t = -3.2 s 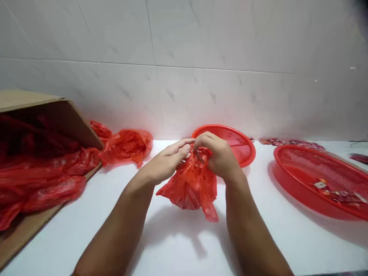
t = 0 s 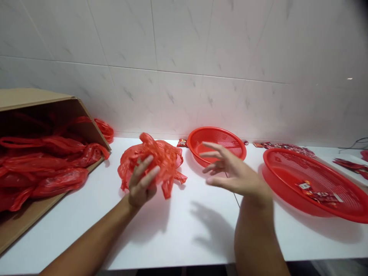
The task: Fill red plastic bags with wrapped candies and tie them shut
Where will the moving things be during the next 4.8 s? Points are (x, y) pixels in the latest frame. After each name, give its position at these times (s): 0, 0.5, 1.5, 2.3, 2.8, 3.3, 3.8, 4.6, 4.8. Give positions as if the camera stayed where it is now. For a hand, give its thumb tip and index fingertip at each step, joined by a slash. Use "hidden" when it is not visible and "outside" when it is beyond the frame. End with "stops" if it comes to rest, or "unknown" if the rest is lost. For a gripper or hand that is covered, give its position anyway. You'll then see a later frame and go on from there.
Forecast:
large red bag stuffed with bags: (144, 165) (148, 161) (129, 149) stops
small red plastic bag: (164, 163) (216, 156) (179, 175) (181, 180) (189, 187) (199, 194) (196, 203) (188, 194) (185, 191)
large red plastic colander: (315, 183) (315, 183) (315, 183) (315, 183) (315, 183) (315, 179) (265, 175) (207, 130) (192, 136)
bunch of red wrapped candies: (320, 194) (320, 194) (320, 194) (320, 194) (320, 194) (322, 191) (270, 191) (205, 162) (193, 165)
left hand: (155, 178)/(157, 166) (169, 173)/(171, 160) (179, 186)/(168, 165) (178, 181)/(176, 178) unknown
right hand: (203, 189)/(200, 149) (213, 159)/(205, 164) (204, 174)/(207, 159) (194, 186)/(198, 172) (222, 185)/(226, 185) (320, 195)/(315, 192) (262, 215)/(254, 205) (216, 177)/(217, 186) (212, 177)/(213, 186)

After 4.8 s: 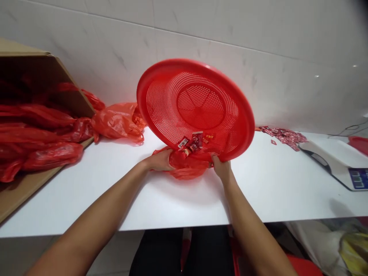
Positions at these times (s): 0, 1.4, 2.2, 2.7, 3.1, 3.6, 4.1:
small red plastic bag: (185, 166) (189, 169) (187, 167) (181, 173) (176, 162) (171, 155) (184, 164)
large red plastic colander: (195, 110) (301, 167) (313, 165) stops
bunch of red wrapped candies: (194, 143) (187, 165) (187, 165) (180, 173) (176, 176) hidden hidden
left hand: (182, 169)/(187, 154) (186, 167)/(182, 157) (183, 159)/(180, 158) (158, 168)/(147, 152) (140, 121)/(139, 119) (127, 110)/(127, 108) (191, 106)/(196, 102)
right hand: (212, 155)/(212, 163) (289, 183)/(296, 185) (213, 160)/(217, 169) (213, 160)/(216, 167) (224, 114)/(222, 122) (207, 111)/(205, 104) (180, 122)/(178, 139)

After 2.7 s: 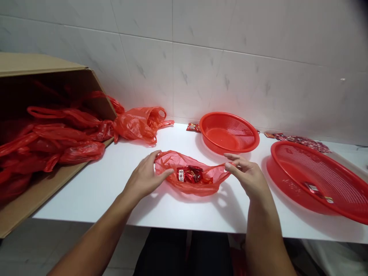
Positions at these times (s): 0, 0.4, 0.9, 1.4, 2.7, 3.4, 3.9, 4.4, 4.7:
small red plastic bag: (192, 175) (189, 164) (185, 157) (197, 166) (202, 168) (188, 163) (190, 166) hidden hidden
left hand: (171, 169)/(161, 152) (158, 124)/(157, 122) (149, 115)/(149, 113) (206, 113)/(210, 109) (206, 152)/(208, 145) (170, 140)/(167, 144) (196, 152)/(188, 136) unknown
right hand: (224, 164)/(226, 171) (237, 121)/(235, 128) (221, 118)/(218, 111) (194, 127)/(192, 143) (210, 149)/(205, 148) (209, 149)/(212, 154) (190, 156)/(195, 160) (220, 143)/(218, 143) unknown

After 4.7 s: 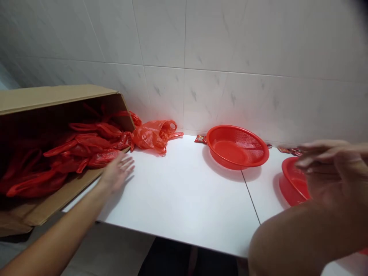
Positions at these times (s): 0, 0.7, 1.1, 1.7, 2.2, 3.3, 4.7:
large red bag stuffed with bags: (154, 136) (151, 133) (163, 139) (164, 140) (165, 141) (164, 146) (164, 146)
small red plastic bag: hidden hidden (180, 139) (202, 171) (211, 173) (186, 180) (218, 186)
crumpled red plastic bag: hidden hidden hidden (206, 157) (212, 156) (201, 133) (201, 133)
left hand: (121, 150)/(131, 153) (172, 143)/(168, 139) (180, 155)/(183, 153) (188, 159)/(185, 151) (174, 152)/(175, 154) (168, 167)/(176, 170) (174, 195)/(183, 189)

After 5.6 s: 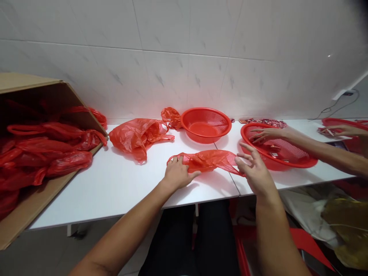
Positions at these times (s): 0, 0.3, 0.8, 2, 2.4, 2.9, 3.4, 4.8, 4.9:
large red plastic colander: (278, 147) (278, 147) (278, 147) (278, 147) (278, 147) (275, 143) (263, 131) (177, 108) (175, 111)
small red plastic bag: (207, 162) (194, 160) (188, 166) (193, 167) (190, 169) (193, 164) (190, 165) (180, 161) (179, 162)
bunch of red wrapped candies: hidden (266, 147) (266, 147) (266, 147) (266, 147) (266, 144) (250, 141) (183, 132) (181, 144)
left hand: (198, 171)/(187, 170) (186, 165)/(180, 153) (168, 172)/(177, 146) (185, 164)/(192, 165) (180, 176)/(185, 157) (181, 169)/(182, 154) (186, 169)/(186, 151) (171, 160)/(168, 150) (172, 159)/(170, 149)
right hand: (232, 160)/(239, 145) (217, 163)/(219, 166) (212, 159)/(211, 162) (196, 183)/(187, 162) (195, 185)/(193, 173) (281, 156)/(279, 158) (267, 159)/(261, 157) (197, 143)/(197, 141) (198, 143)/(196, 140)

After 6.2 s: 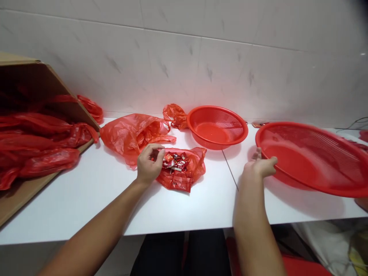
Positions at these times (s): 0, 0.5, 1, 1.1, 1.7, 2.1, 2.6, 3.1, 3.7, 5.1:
large red plastic colander: (313, 159) (302, 162) stops
small red plastic bag: (179, 169) (178, 170) (177, 159) (177, 154) (176, 159) (180, 156) (181, 151) (176, 147) (177, 144) hidden
bunch of red wrapped candies: (177, 164) (177, 164) (172, 155) hidden hidden hidden hidden hidden hidden hidden
left hand: (163, 150)/(163, 149) (153, 166)/(149, 156) (152, 124)/(152, 121) (151, 111)/(151, 107) (179, 122)/(180, 121) (177, 129)/(172, 132) (186, 131)/(190, 125) (171, 118)/(173, 113) (164, 118)/(161, 116) unknown
right hand: (276, 156)/(270, 156) (211, 151)/(220, 160) (206, 125)/(211, 135) (209, 111)/(212, 121) (159, 138)/(162, 138) (178, 112)/(176, 132) (189, 133)/(178, 133) (177, 129)/(157, 121) (193, 128)/(193, 140) unknown

